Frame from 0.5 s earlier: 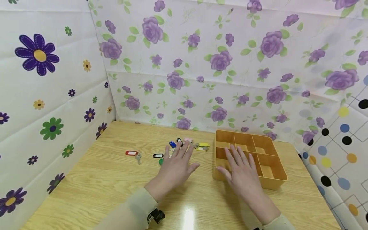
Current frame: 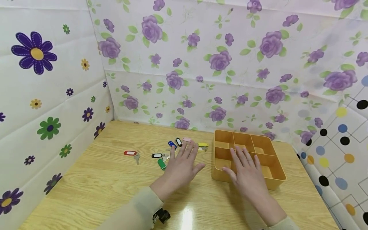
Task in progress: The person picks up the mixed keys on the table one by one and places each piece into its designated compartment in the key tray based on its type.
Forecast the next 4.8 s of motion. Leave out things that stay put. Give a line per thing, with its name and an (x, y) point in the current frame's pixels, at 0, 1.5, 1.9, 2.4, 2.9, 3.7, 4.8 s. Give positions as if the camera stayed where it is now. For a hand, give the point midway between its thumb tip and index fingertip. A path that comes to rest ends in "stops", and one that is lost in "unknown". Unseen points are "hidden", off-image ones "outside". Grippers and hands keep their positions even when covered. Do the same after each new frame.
orange six-compartment tray: (247, 158) (247, 158) (247, 158) (247, 158) (247, 158) (246, 159) (235, 154)
left hand: (198, 152) (218, 156) stops
right hand: (224, 157) (244, 160) (251, 160) (258, 161) (261, 162) (261, 162) (249, 156)

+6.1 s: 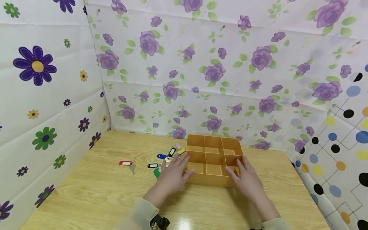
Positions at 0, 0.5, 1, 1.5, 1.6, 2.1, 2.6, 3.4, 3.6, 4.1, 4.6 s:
right hand: (229, 162) (229, 163) (231, 163) (235, 163) (236, 164) stops

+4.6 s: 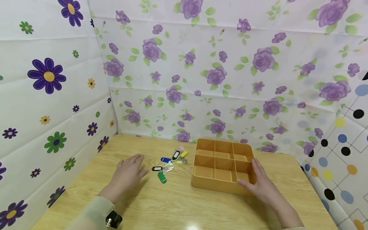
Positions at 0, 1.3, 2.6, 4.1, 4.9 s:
left hand: (145, 161) (133, 163) (134, 168) (133, 171) (133, 171)

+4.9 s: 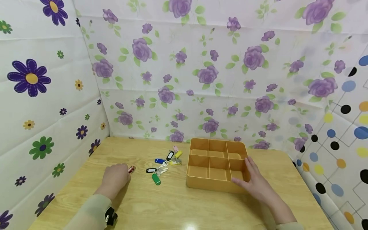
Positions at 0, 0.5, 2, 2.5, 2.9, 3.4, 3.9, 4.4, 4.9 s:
key with red tag: (132, 169) (130, 169) (129, 168) (129, 168) (129, 165) (130, 162) (136, 155) (145, 150) (154, 145)
left hand: (126, 174) (125, 172) (125, 173) (126, 173) (126, 171) (129, 166) (135, 160) (143, 155) (152, 150)

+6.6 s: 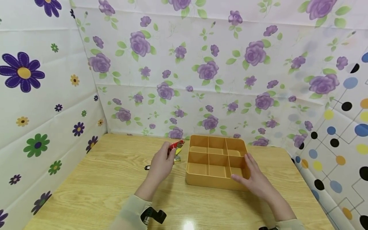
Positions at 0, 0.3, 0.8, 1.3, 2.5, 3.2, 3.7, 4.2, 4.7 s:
key with red tag: (177, 144) (182, 147) (188, 151) (190, 154) (192, 164) (189, 172) stops
left hand: (174, 149) (178, 151) (183, 155) (184, 156) (187, 157) (178, 149) (166, 148) (156, 150) (151, 153)
right hand: (236, 162) (232, 163) (229, 163) stops

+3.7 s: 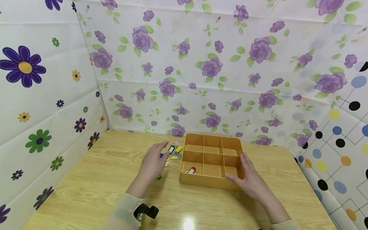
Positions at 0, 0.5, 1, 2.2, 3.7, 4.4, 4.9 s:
left hand: (168, 146) (158, 148) (153, 151) (147, 160) (145, 164) (148, 162) (148, 163)

